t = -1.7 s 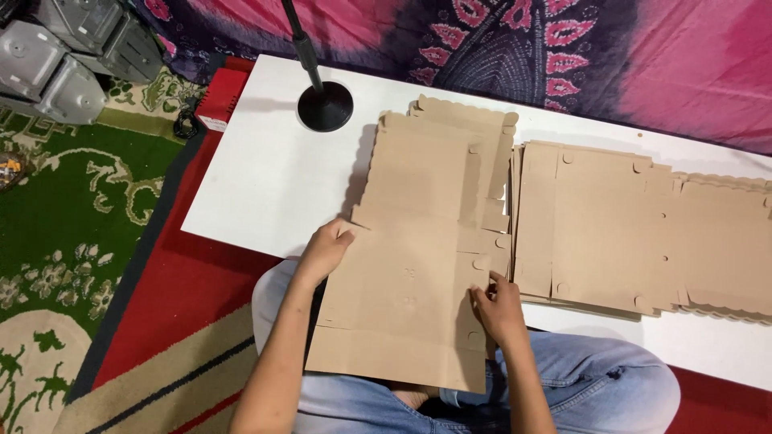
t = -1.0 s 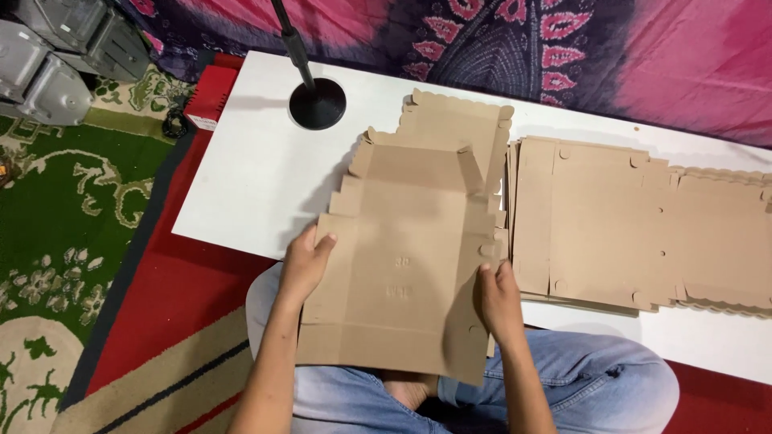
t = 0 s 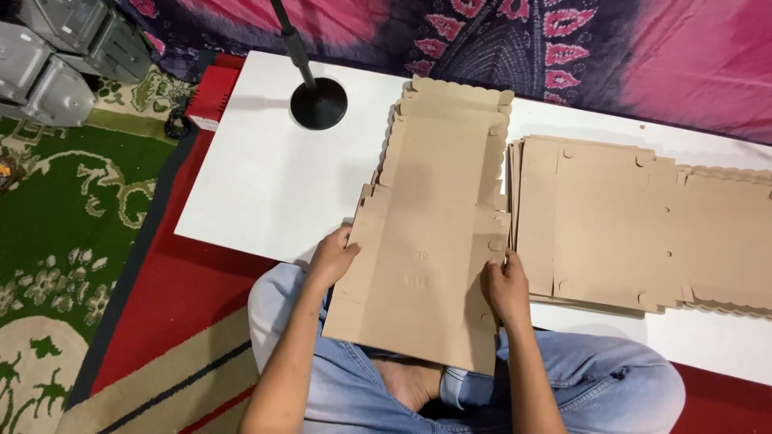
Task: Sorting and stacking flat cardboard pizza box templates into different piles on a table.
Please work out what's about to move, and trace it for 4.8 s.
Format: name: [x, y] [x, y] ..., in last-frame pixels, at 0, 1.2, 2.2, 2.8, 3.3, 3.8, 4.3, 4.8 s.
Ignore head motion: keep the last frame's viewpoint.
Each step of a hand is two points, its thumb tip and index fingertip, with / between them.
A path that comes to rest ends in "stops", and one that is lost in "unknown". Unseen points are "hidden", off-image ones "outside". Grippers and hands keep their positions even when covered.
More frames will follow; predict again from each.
bunch of flat brown cardboard box templates: [429, 217] [448, 196] [442, 196] [427, 199] [423, 204] [426, 183] [429, 180] [433, 149]
left hand: [362, 246]/[360, 234] [362, 236]/[359, 231] [359, 215]/[360, 199] [348, 217]/[351, 200] [345, 223]/[347, 207] [340, 218]/[340, 208] [350, 206]/[347, 198] [343, 183]/[348, 175]
right hand: [490, 260]/[495, 250] [507, 241]/[517, 220] [503, 245]/[514, 217] [485, 210]/[474, 221] [467, 190]/[475, 191] [483, 162]/[489, 160] [486, 155]/[495, 146] [509, 109]/[516, 98]

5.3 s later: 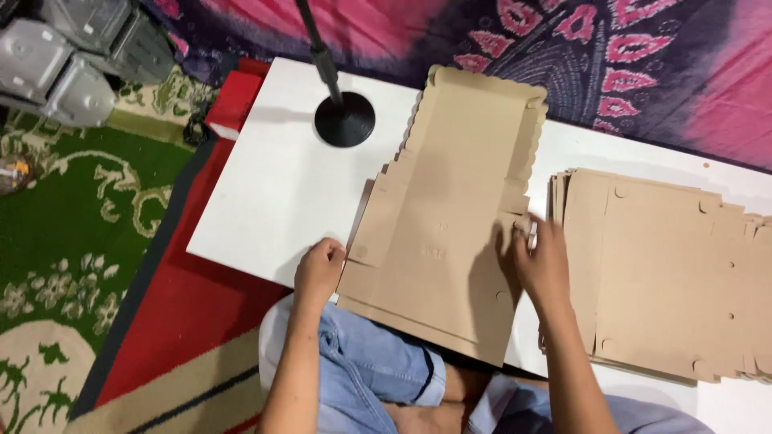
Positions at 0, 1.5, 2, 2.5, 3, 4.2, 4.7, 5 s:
bunch of flat brown cardboard box templates: [454, 203] [463, 223] [468, 222] [468, 225] [470, 227] [468, 231] stops
left hand: [342, 250]/[344, 253] [365, 292]/[351, 279] [376, 296]/[357, 280] [379, 293]/[361, 273] [366, 283]/[360, 281] [384, 263]/[366, 239] [399, 256]/[374, 227] [400, 255]/[376, 226]
right hand: [516, 236]/[529, 214] [500, 328]/[530, 313] [503, 327]/[534, 308] [516, 346]/[531, 324] [521, 347]/[538, 322] [507, 310]/[547, 285] [506, 277]/[546, 263] [511, 281]/[535, 261]

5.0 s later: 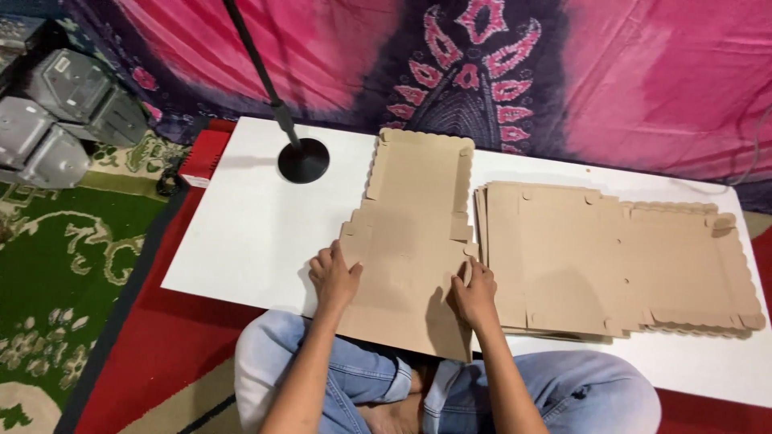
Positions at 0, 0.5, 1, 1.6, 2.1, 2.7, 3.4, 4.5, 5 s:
bunch of flat brown cardboard box templates: [410, 237] [441, 245] stops
left hand: [359, 265]/[336, 243] [419, 296]/[416, 292] [495, 313]/[486, 292] [504, 308]/[503, 288] [499, 315]/[496, 294] [521, 311]/[517, 294] [505, 310]/[495, 277] [513, 299]/[507, 290] [514, 306]/[517, 295]
right hand: [455, 277]/[473, 259] [532, 318]/[560, 303] [565, 309]/[597, 306] [518, 309]/[538, 291] [537, 309]/[534, 296] [545, 309]/[547, 297] [546, 308]/[538, 307] [523, 300]/[534, 290] [529, 297]/[528, 281]

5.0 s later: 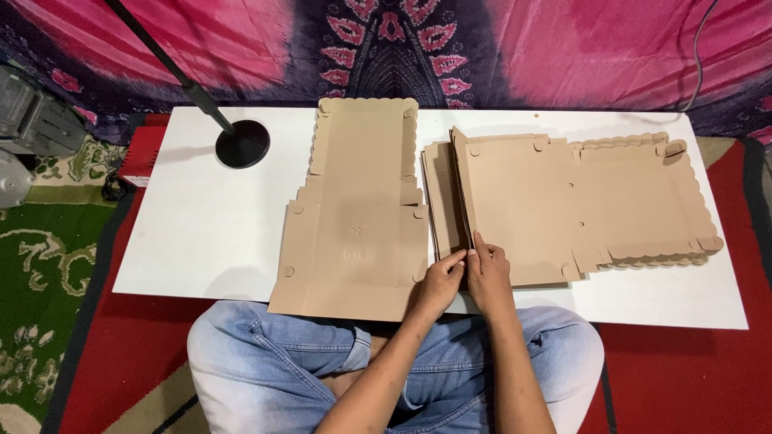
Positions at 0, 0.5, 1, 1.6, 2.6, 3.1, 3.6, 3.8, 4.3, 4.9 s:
bunch of flat brown cardboard box templates with two holes: [573, 205] [573, 207] [564, 213] [527, 204] [486, 223] [487, 225] [486, 226] [488, 226] [489, 218] [487, 226]
left hand: [462, 261]/[467, 250] [457, 248]/[461, 244] [464, 243]/[453, 237] [429, 219]/[409, 213] [364, 254]/[361, 253] [376, 252]/[372, 258] [371, 256]/[368, 266] [377, 256]/[381, 247] [371, 242]/[375, 236] [368, 249]/[369, 248]
right hand: [474, 250]/[476, 235] [482, 262]/[483, 249] [463, 266]/[463, 257] [551, 257]/[575, 267] [570, 251]/[626, 253] [609, 210]/[615, 206] [611, 214]/[619, 215] [609, 215]/[614, 219] [625, 208]/[630, 205] [626, 221]/[621, 222]

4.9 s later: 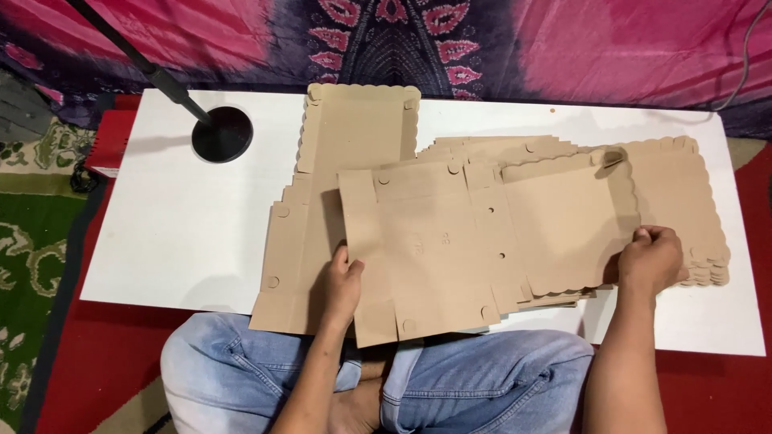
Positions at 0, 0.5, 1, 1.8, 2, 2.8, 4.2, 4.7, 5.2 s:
bunch of flat brown cardboard box templates with two holes: [492, 234] [487, 239] [493, 246] [498, 228] [498, 228] [498, 231] [494, 227] [486, 228] [477, 235]
left hand: [360, 262]/[361, 261] [361, 264]/[347, 252] [358, 268]/[345, 257] [378, 265]/[352, 251] [379, 264]/[348, 242] [357, 267]/[352, 248] [360, 262]/[349, 247] [360, 277]/[352, 256] [362, 299]/[355, 273]
right hand: [646, 234]/[640, 235] [517, 192]/[516, 175] [526, 186]/[533, 185] [525, 165]/[533, 161] [525, 168]/[529, 161] [614, 201]/[649, 182] [618, 219]/[628, 206] [508, 223]/[519, 206] [385, 259]/[397, 272]

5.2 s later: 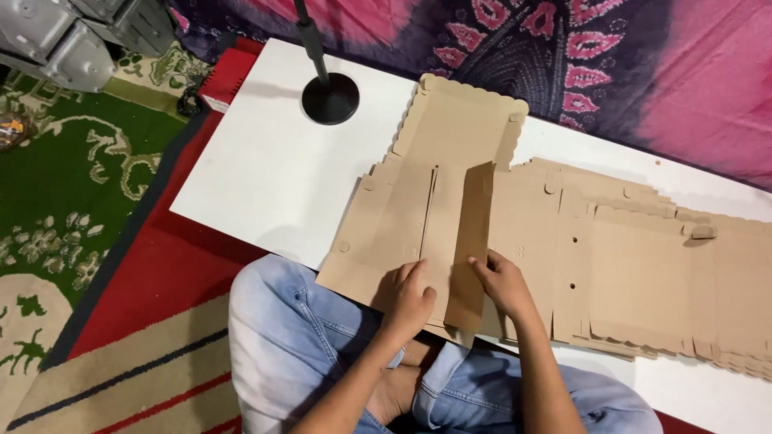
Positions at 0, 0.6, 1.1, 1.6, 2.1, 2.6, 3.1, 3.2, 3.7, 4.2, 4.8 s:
bunch of flat brown cardboard box templates with two holes: [569, 262] [572, 262] [575, 264] [574, 265] [575, 266] [569, 263] [574, 272] [575, 272] [575, 271] [579, 277] [567, 263]
left hand: [429, 289]/[425, 263] [422, 285]/[416, 265] [457, 306]/[459, 292] [459, 276]/[446, 273] [441, 275]/[439, 274] [435, 273]/[438, 255] [444, 286]/[450, 272] [443, 284]/[449, 269] [436, 284]/[425, 267] [435, 276]/[432, 275] [420, 264]/[417, 262]
right hand: [468, 259]/[473, 274] [469, 266]/[477, 268] [451, 261]/[467, 267] [467, 273]/[476, 270] [602, 290]/[593, 280] [688, 302]/[708, 298] [714, 305]/[720, 306] [731, 310]/[738, 313] [709, 302]/[729, 296] [748, 316]/[751, 310] [712, 292]/[712, 287]

